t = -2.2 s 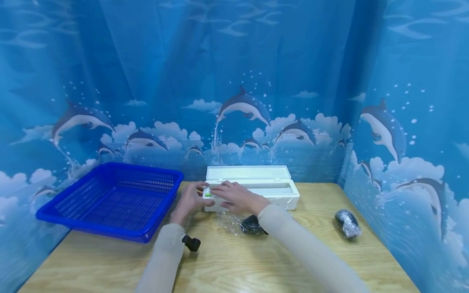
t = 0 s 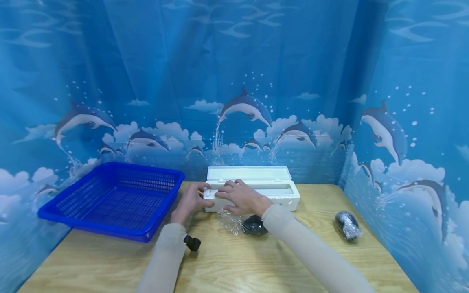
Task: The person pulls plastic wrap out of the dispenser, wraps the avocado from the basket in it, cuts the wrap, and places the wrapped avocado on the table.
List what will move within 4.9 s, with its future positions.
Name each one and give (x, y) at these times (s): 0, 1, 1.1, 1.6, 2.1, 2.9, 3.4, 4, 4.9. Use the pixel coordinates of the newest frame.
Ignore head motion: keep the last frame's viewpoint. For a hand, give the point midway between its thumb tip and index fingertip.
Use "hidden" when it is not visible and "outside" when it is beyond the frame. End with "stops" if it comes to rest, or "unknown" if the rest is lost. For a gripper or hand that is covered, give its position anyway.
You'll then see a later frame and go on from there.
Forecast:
right hand: (217, 202) (218, 200) (218, 200) (221, 199) (221, 200) (225, 200) (227, 199) (243, 198) (266, 200)

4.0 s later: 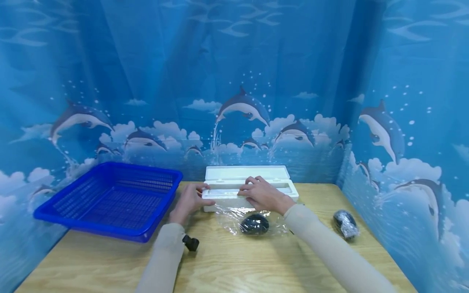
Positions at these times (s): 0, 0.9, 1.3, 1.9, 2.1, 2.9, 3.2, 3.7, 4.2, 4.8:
left hand: (212, 195) (212, 196) (212, 196) (212, 196) (212, 196) (212, 195) (212, 196) (212, 196) (211, 195) (242, 216)
right hand: (241, 197) (264, 200) (275, 198) (287, 196) (293, 196) (297, 195) (298, 195) (313, 202) (296, 196) (264, 217)

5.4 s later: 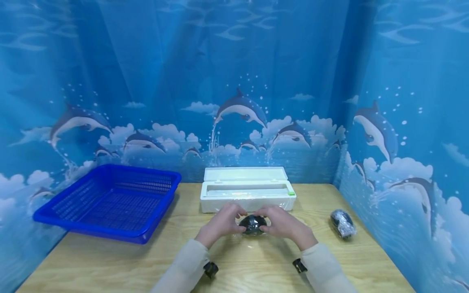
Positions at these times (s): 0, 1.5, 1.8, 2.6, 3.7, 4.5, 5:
sheet of clear plastic wrap: (253, 225) (251, 225) (250, 229) (250, 227) (251, 228) (250, 231) (242, 233)
left hand: (247, 224) (248, 226) (248, 230) (247, 226) (247, 234) (247, 231) (245, 225)

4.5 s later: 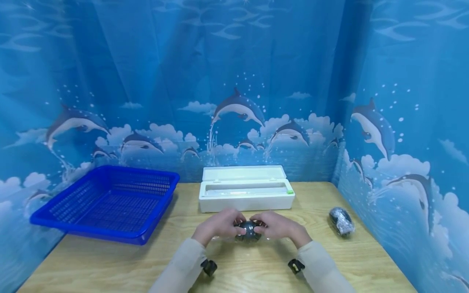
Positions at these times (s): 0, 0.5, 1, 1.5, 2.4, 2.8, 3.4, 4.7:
sheet of clear plastic wrap: (249, 230) (241, 232) (250, 230) (249, 229) (252, 240) (246, 242) stops
left hand: (246, 230) (244, 225) (246, 227) (245, 226) (242, 221) (244, 220) (245, 222) (247, 230)

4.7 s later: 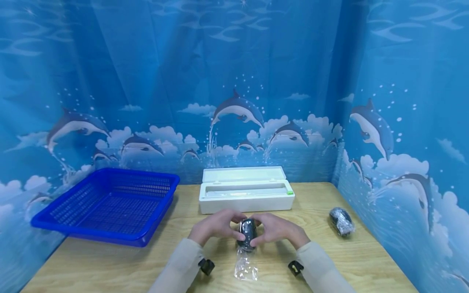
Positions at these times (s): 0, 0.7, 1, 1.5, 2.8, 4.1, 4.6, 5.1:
dark avocado: (247, 233) (248, 233) (246, 223) (247, 215) (247, 208) (248, 214) (248, 231) (247, 235)
sheet of clear plastic wrap: (246, 247) (247, 247) (246, 235) (248, 228) (246, 208) (248, 213) (248, 227) (246, 232)
left hand: (247, 231) (245, 234) (244, 223) (245, 213) (244, 199) (244, 199) (245, 212) (243, 223)
right hand: (248, 234) (250, 236) (247, 225) (247, 214) (248, 210) (252, 197) (250, 214) (250, 226)

